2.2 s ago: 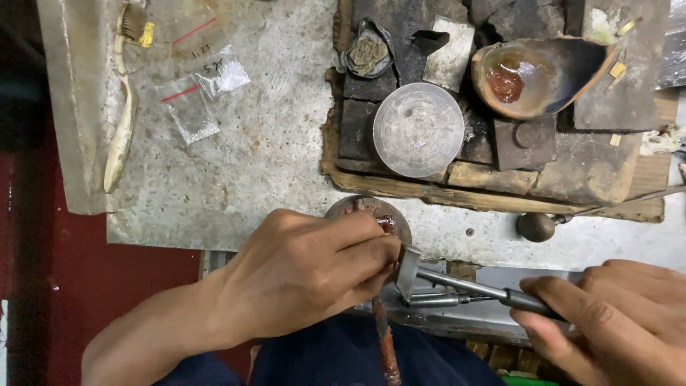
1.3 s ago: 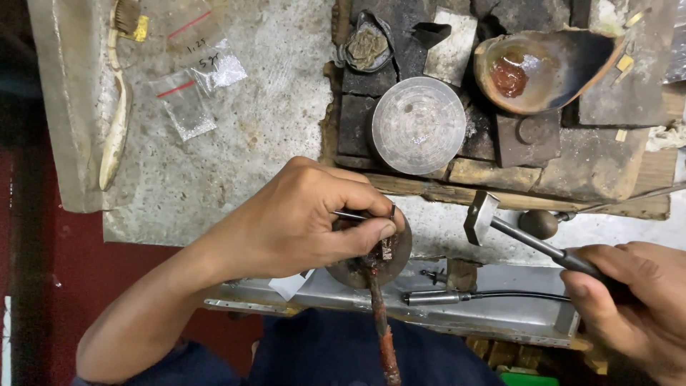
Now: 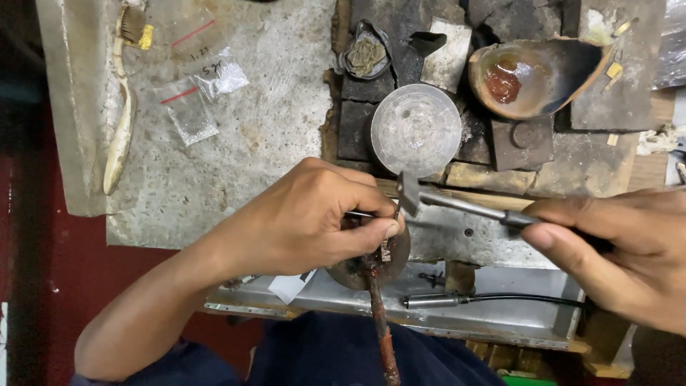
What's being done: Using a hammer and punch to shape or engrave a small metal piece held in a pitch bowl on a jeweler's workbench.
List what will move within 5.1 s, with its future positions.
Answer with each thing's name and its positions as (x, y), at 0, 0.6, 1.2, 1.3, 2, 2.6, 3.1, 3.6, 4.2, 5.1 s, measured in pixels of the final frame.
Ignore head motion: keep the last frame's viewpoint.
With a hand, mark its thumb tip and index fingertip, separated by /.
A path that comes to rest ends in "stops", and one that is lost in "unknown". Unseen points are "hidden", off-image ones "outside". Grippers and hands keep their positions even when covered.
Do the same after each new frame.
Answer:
small steel hammer with black grip: (488, 212) (498, 281) (516, 285) (524, 272) (545, 246) (533, 242) (524, 230) (499, 236) (504, 288) (592, 239)
thin steel punch: (396, 216) (393, 216) (389, 216) (389, 217) (400, 216) (398, 215) (402, 218) (405, 231) (400, 257) (349, 254)
left hand: (396, 226)/(394, 233) (393, 253)/(382, 252) (391, 245)/(394, 243) (392, 229)/(392, 229) (402, 225)/(404, 224) (401, 224)/(401, 230) (403, 229)/(401, 230) (402, 236)/(397, 238) (398, 256)/(394, 251) (354, 257)/(368, 248)
right hand: (533, 232)/(526, 207) (528, 306)/(532, 263) (553, 315)/(543, 273) (564, 305)/(545, 273) (564, 268)/(570, 250) (556, 267)/(562, 247) (553, 256)/(553, 237) (554, 261)/(540, 227) (526, 310)/(534, 268) (606, 264)/(592, 247)

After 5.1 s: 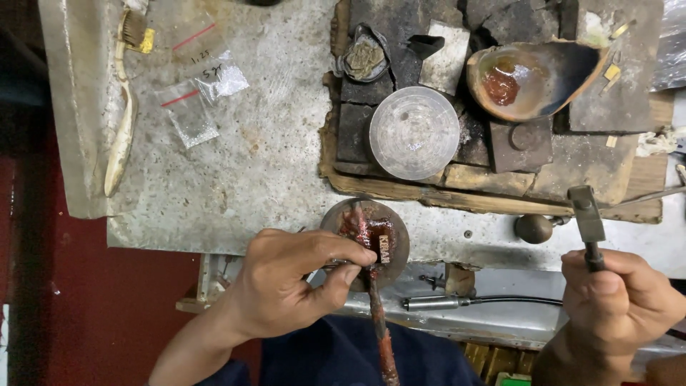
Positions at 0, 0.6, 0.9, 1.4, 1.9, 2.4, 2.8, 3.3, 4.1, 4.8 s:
small steel hammer with black grip: (592, 244) (577, 239) (576, 236) (573, 234) (566, 234) (566, 236) (565, 238) (552, 254) (579, 326) (538, 326)
thin steel punch: (348, 261) (364, 240) (362, 241) (362, 247) (363, 248) (364, 259) (365, 270) (371, 275) hidden hidden
left hand: (353, 264)/(367, 255) (361, 245)/(376, 233) (362, 245)/(375, 234) (364, 255)/(375, 239) (363, 256)/(373, 239) (365, 264)/(375, 245) (366, 269)/(377, 253) (371, 272)/(379, 257) (370, 260)/(381, 257) (374, 265)/(381, 257)
right hand: (606, 270)/(592, 253) (594, 264)/(584, 248) (591, 260)/(580, 245) (587, 257)/(578, 244) (579, 258)/(570, 243) (582, 260)/(575, 243) (580, 261)/(573, 244) (569, 276)/(560, 265) (605, 351)/(595, 306) (568, 353)/(568, 304)

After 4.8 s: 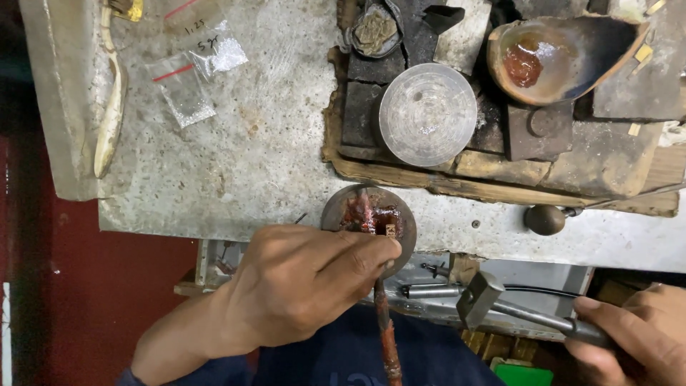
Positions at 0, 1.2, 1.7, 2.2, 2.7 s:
small steel hammer with black grip: (544, 320) (500, 331) (507, 335) (572, 307) (561, 306)
thin steel punch: hidden (398, 273) (398, 275) (388, 265) (378, 257)
right hand: (575, 348)/(577, 298) (522, 346)/(543, 293) (537, 352)/(550, 302) (611, 334)/(591, 296) (598, 333)/(585, 294)

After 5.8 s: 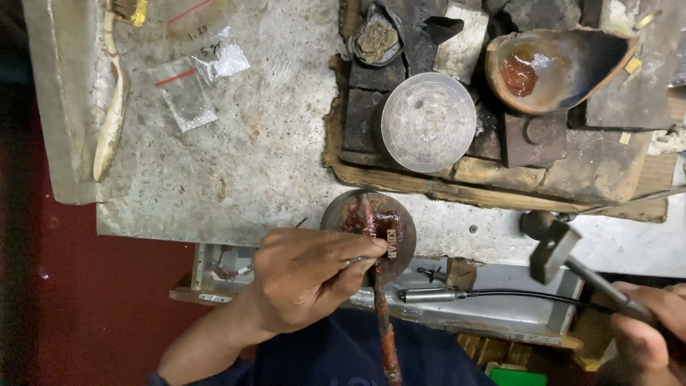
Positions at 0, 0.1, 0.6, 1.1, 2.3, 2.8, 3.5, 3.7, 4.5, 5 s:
small steel hammer with black grip: (606, 287) (568, 296) (461, 333) (455, 315) (656, 298) (558, 307) (457, 366) (426, 372) (560, 289) (578, 287)
thin steel punch: (360, 258) (360, 260) (365, 268) hidden (364, 254) (365, 245) (365, 252) (348, 217) (341, 209) (332, 185)
pitch-coated rod with metal nameplate: (381, 297) (381, 297) (381, 297) (381, 297) (381, 297) (381, 297) (381, 297) (381, 302) (450, 251) (444, 252)
left hand: (366, 265)/(375, 242) (369, 266)/(376, 245) (356, 267)/(375, 247) (388, 277)/(380, 248) (368, 261)/(377, 243) (366, 256)/(376, 239) (367, 258)/(378, 239) (352, 227)/(363, 208) (344, 213)/(354, 198) (336, 195)/(346, 183)
right hand: (632, 317)/(613, 294) (602, 325)/(598, 299) (529, 354)/(559, 304) (498, 358)/(528, 299) (642, 295)/(599, 311) (517, 311)/(514, 302) outside/(442, 359) outside/(428, 366) (527, 275)/(572, 297) (520, 278)/(567, 285)

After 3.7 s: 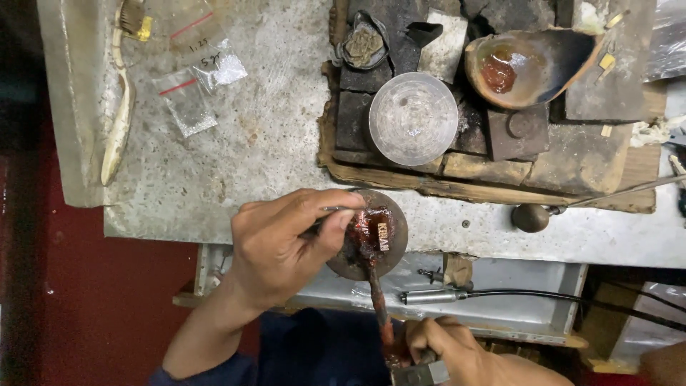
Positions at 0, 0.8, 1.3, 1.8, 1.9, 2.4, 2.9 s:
small steel hammer with black grip: (424, 362) (553, 279) (569, 276) (557, 283) (557, 283) (562, 281) (576, 300)
thin steel punch: (341, 208) (335, 201) (326, 181) (331, 183) (318, 177) (276, 201) (322, 207)
pitch-coated rod with metal nameplate: (377, 294) (443, 240) (439, 245) (438, 244) (439, 244) (440, 245) (449, 244)
left hand: (345, 217)/(355, 200) (337, 204)/(347, 192) (330, 189)/(339, 179) (332, 189)/(340, 182) (320, 186)/(331, 184) (281, 202)/(291, 217) (332, 214)/(345, 210)
right hand: outside/(427, 358) (521, 267)/(565, 286) (514, 269)/(559, 274) (516, 274)/(557, 285) (517, 274)/(555, 284) (517, 275)/(547, 270) (522, 276)/(561, 293)

